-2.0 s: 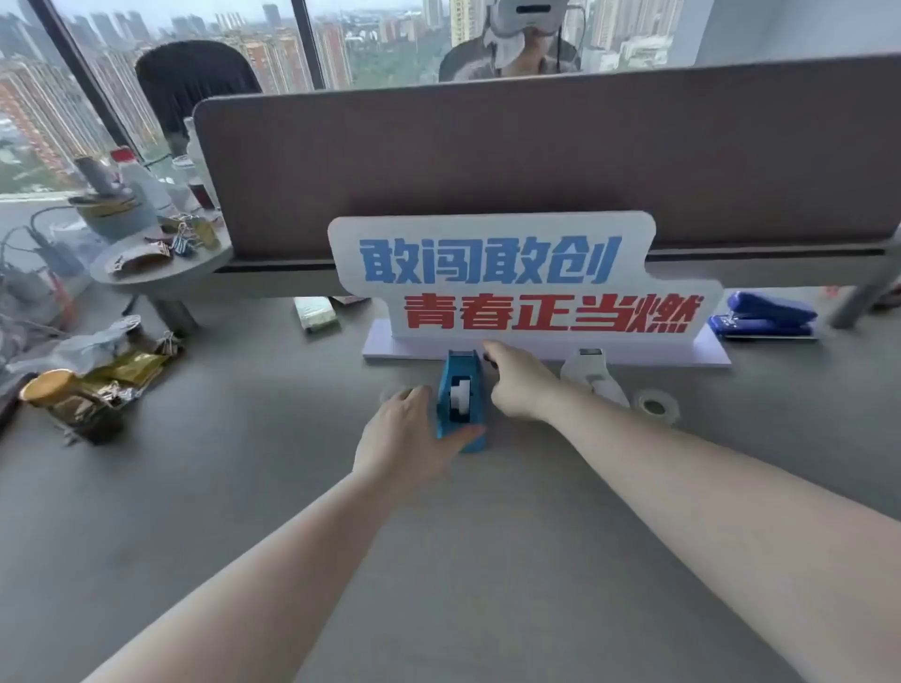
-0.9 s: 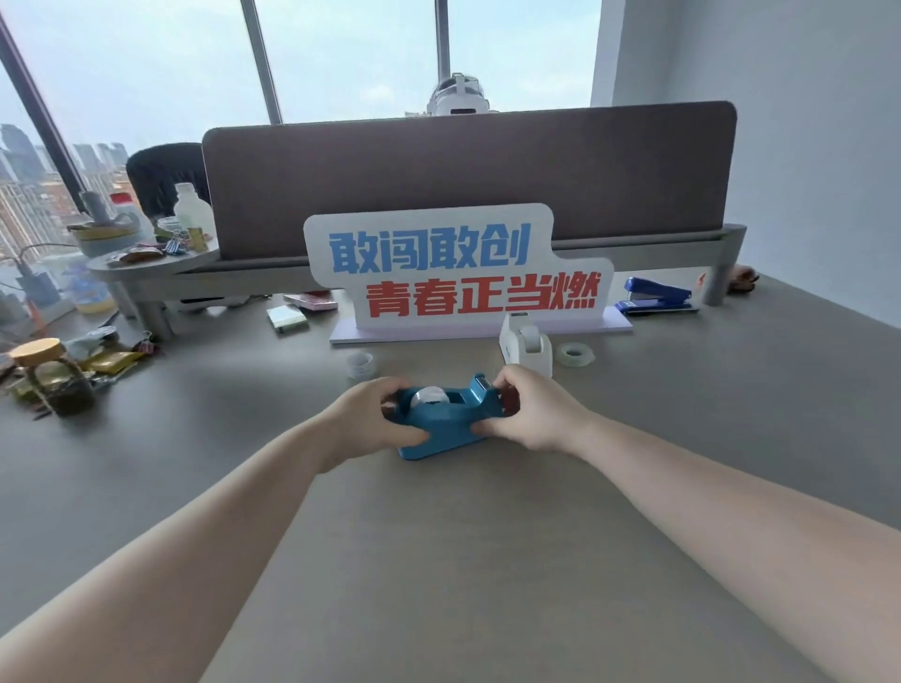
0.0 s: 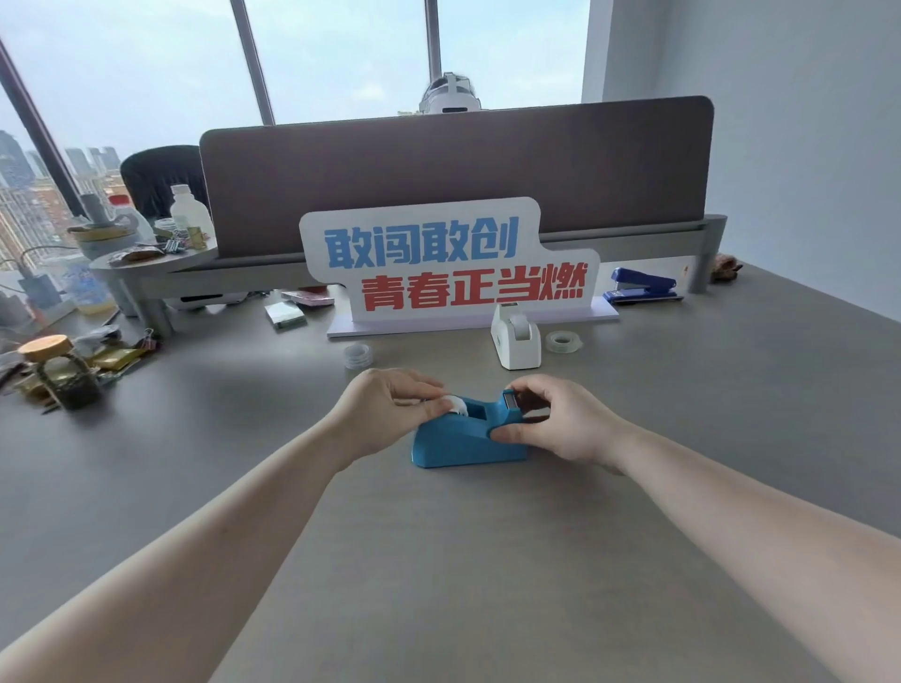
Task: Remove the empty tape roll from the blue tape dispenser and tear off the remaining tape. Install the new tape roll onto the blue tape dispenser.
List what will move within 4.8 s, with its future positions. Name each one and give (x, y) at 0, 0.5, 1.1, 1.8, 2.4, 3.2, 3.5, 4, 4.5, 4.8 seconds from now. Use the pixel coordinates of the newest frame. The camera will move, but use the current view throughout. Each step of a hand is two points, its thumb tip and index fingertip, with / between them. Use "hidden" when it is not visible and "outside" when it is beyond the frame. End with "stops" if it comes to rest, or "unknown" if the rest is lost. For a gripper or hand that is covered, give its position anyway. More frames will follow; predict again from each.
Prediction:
thin white tape ring: (452, 407) (438, 389) (451, 408) (447, 422) (438, 447) (381, 472) stops
small white spindle: hidden (438, 390) (462, 406) (449, 428) (448, 431) (430, 412) (420, 386) (423, 346) (435, 337) (456, 330)
clear tape roll with printed core: (358, 355) (358, 355) (358, 355) (358, 355) (358, 355) (358, 355) (358, 355) (364, 354) (360, 345) (383, 338)
left hand: (451, 402)/(454, 391) (433, 378)/(438, 367) (458, 392)/(457, 392) (447, 420)/(443, 419) (427, 457)/(428, 439) (380, 474)/(379, 464) (358, 398)/(359, 401) (374, 365)/(359, 344) (372, 349)/(363, 338) (402, 347)/(389, 319)
right hand: (490, 434)/(496, 398) (486, 424)/(494, 387) (442, 407)/(462, 394) (440, 419)/(442, 411) (450, 430)/(442, 420) (434, 402)/(425, 393) (425, 376)/(416, 369) (430, 336)/(422, 332) (441, 327)/(434, 322) (462, 324)/(455, 316)

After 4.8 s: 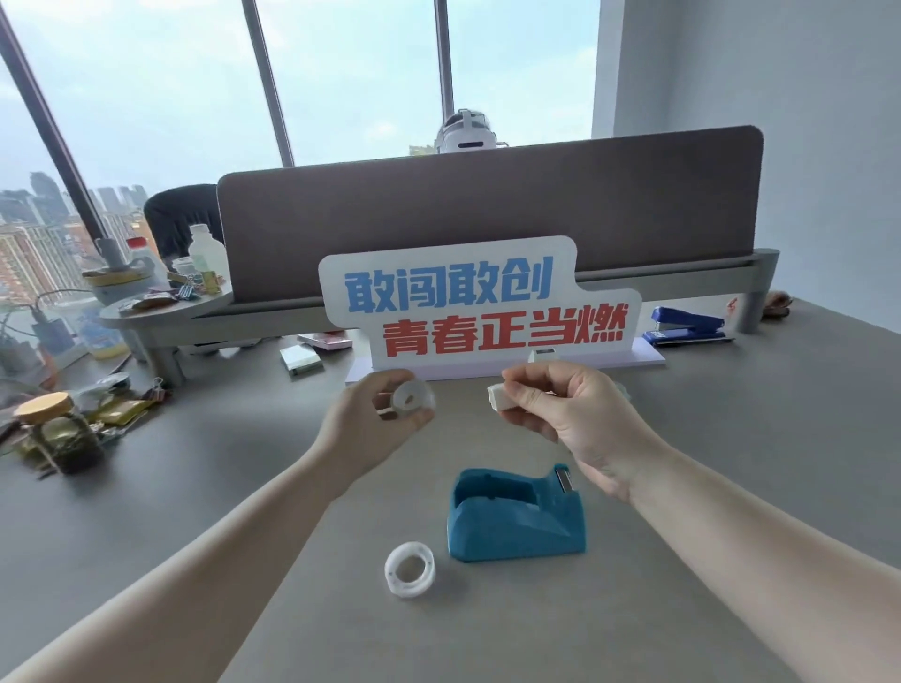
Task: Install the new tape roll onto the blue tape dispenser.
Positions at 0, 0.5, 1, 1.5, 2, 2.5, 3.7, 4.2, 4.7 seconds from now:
small white spindle: (501, 397) (523, 432) (527, 436) (514, 445) (484, 442) hidden (483, 464) hidden hidden
clear tape roll with printed core: (412, 400) (488, 432) (518, 445) (517, 454) (489, 451) (480, 471) (487, 469) (490, 481) (486, 485)
left hand: (434, 411)/(418, 377) (502, 450)/(492, 403) (526, 465)/(514, 397) (533, 487)/(526, 416) (497, 452)/(502, 441) (509, 462)/(507, 460) (496, 465)/(490, 446) (496, 478)/(503, 441) (496, 481)/(499, 448)
right hand: (508, 390)/(498, 380) (528, 428)/(514, 418) (538, 440)/(512, 425) (523, 457)/(509, 442) (546, 436)/(536, 447) (492, 436)/(492, 435) (521, 430)/(524, 446) (528, 440)/(530, 461) (525, 451)/(530, 468)

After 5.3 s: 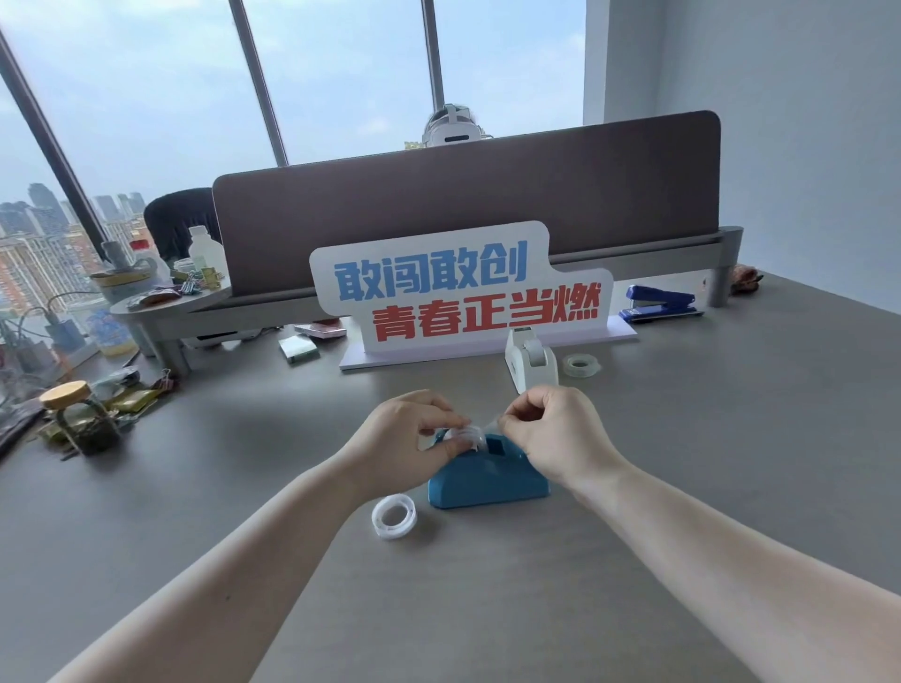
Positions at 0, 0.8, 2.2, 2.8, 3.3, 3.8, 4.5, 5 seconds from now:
blue tape dispenser: (487, 476) (487, 476) (487, 476) (486, 470) (487, 464) (478, 459) (437, 402) (420, 378)
thin white tape ring: (394, 517) (394, 517) (394, 517) (394, 517) (374, 491) (387, 467) (378, 408) (365, 382)
clear tape roll with printed core: (465, 441) (464, 439) (470, 437) (414, 359) stops
left hand: (476, 435)/(477, 418) (469, 439)/(465, 426) (467, 437)/(463, 424) (419, 495)/(400, 463) (396, 495)/(381, 469) (407, 466)/(392, 448) (394, 403)/(379, 399) (380, 381)/(364, 383)
right hand: (498, 416)/(503, 428) (568, 416)/(572, 433) (546, 475)/(533, 420) (512, 445)/(536, 421) (519, 414)/(527, 409) (443, 482)/(484, 418) (422, 421)/(452, 365) (408, 394)/(419, 356)

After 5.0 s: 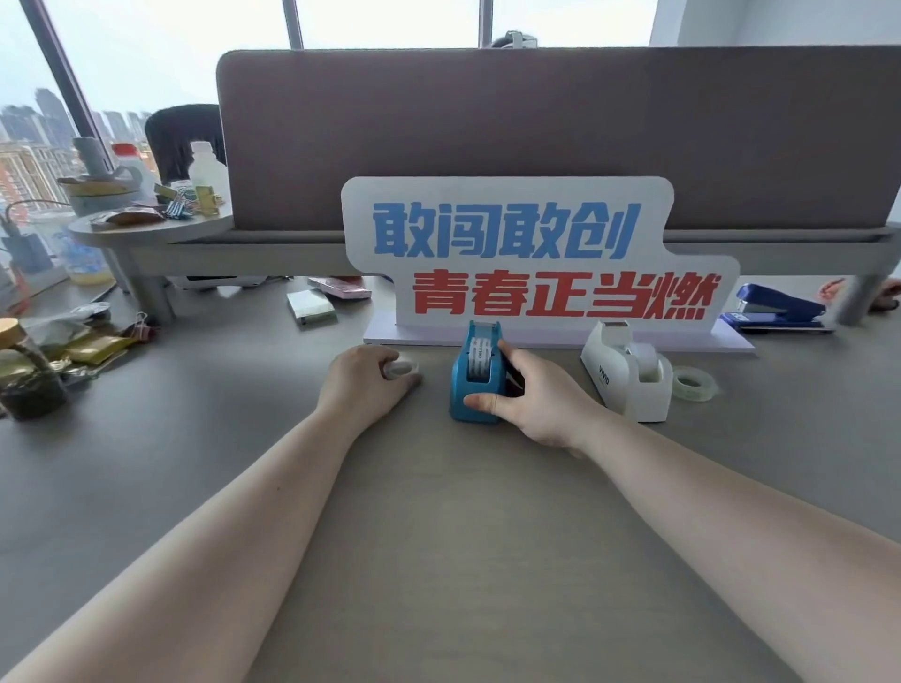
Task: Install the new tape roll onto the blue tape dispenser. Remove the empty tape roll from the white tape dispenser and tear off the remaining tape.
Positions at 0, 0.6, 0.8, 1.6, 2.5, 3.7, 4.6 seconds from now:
white tape dispenser: (626, 375) (626, 375) (626, 375) (626, 375) (640, 392) (635, 523) (633, 568)
wide pale lavender tape core: (642, 360) (642, 360) (642, 360) (642, 360) (642, 360) (642, 360) (570, 482)
left hand: (420, 369)/(399, 370) (415, 352)/(404, 343) (416, 355)/(405, 350) (459, 343)/(453, 335) (680, 400)/(649, 365) (622, 562)/(629, 479) (648, 532)/(621, 498)
right hand: (465, 397)/(479, 344) (458, 381)/(468, 330) (459, 382)/(475, 327) (715, 381)/(701, 359) (676, 351)/(665, 348) (696, 489)/(679, 455) (714, 567)/(716, 521)

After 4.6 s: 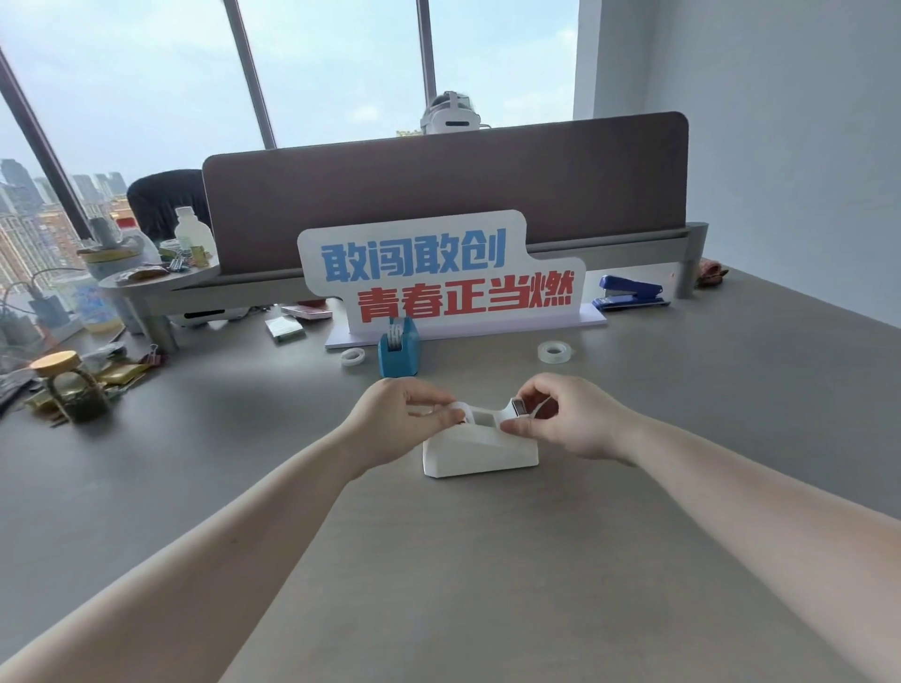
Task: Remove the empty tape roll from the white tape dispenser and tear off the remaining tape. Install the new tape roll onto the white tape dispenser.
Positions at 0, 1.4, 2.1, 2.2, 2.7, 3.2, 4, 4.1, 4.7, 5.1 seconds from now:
wide pale lavender tape core: (460, 414) (469, 387) (451, 414) (462, 450) (463, 496) stops
small white spindle: hidden (477, 386) (480, 379) (481, 380) (517, 381) (579, 371) (610, 362) (611, 362) (587, 355) (534, 349)
yellowish clear tape roll: (555, 351) (555, 351) (555, 351) (555, 351) (555, 351) (555, 351) (558, 352) (559, 352) (542, 333) (517, 337)
left hand: (464, 408)/(460, 399) (468, 373)/(461, 381) (462, 408)/(450, 407) (476, 448)/(464, 441) (491, 502)/(483, 478) (521, 377)/(520, 381) (570, 359)/(553, 347) (571, 360)/(555, 350) (556, 334)/(546, 325) (521, 343)/(518, 325)
right hand: (500, 422)/(516, 407) (461, 390)/(466, 378) (485, 388)/(493, 388) (485, 390)/(492, 387) (519, 391)/(531, 387) (576, 374)/(588, 372) (613, 364)/(617, 362) (614, 365)/(619, 364) (589, 354)/(594, 357) (535, 353)/(539, 357)

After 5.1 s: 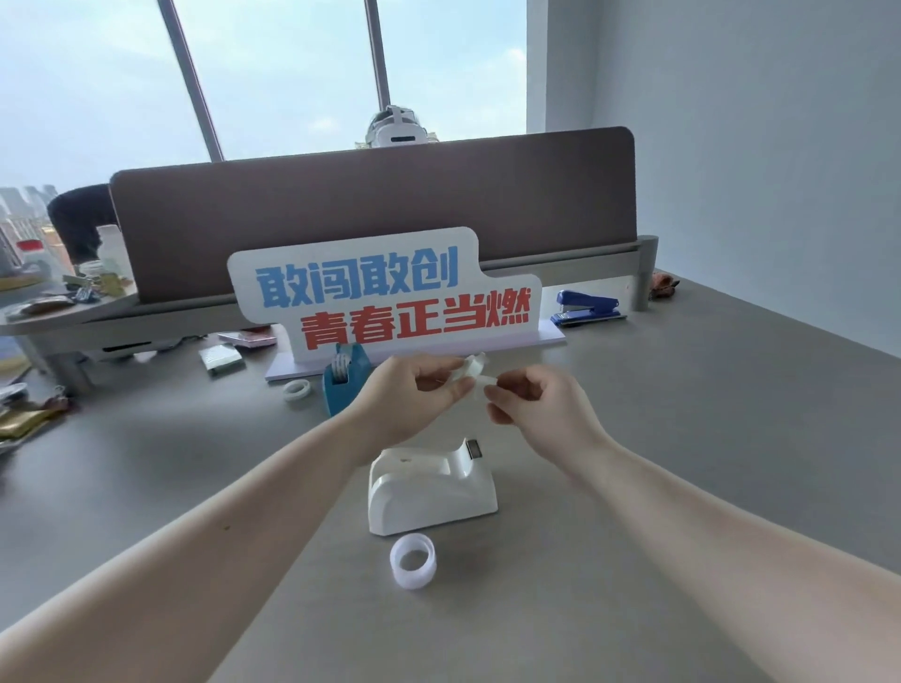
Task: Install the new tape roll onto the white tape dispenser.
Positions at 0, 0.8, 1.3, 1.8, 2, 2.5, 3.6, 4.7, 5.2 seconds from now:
small white spindle: (487, 382) (463, 372) (464, 376) (443, 370) (441, 371) (438, 367) (432, 374) (425, 379) (423, 382)
yellowish clear tape roll: (469, 369) (460, 370) (464, 376) (445, 370) (443, 371) (440, 367) (432, 374) (425, 379) (423, 382)
left hand: (472, 378)/(469, 356) (461, 364)/(460, 354) (470, 373)/(459, 354) (448, 370)/(445, 351) (445, 372)/(439, 352) (440, 373)/(438, 351) (444, 368)/(439, 364) (426, 374)/(433, 370) (421, 378)/(432, 370)
right hand: (488, 386)/(493, 390) (465, 371)/(456, 368) (463, 371)/(462, 369) (453, 370)/(444, 361) (449, 368)/(448, 366) (446, 372)/(434, 354) (440, 364)/(416, 380) (426, 374)/(407, 379) (419, 383)/(404, 381)

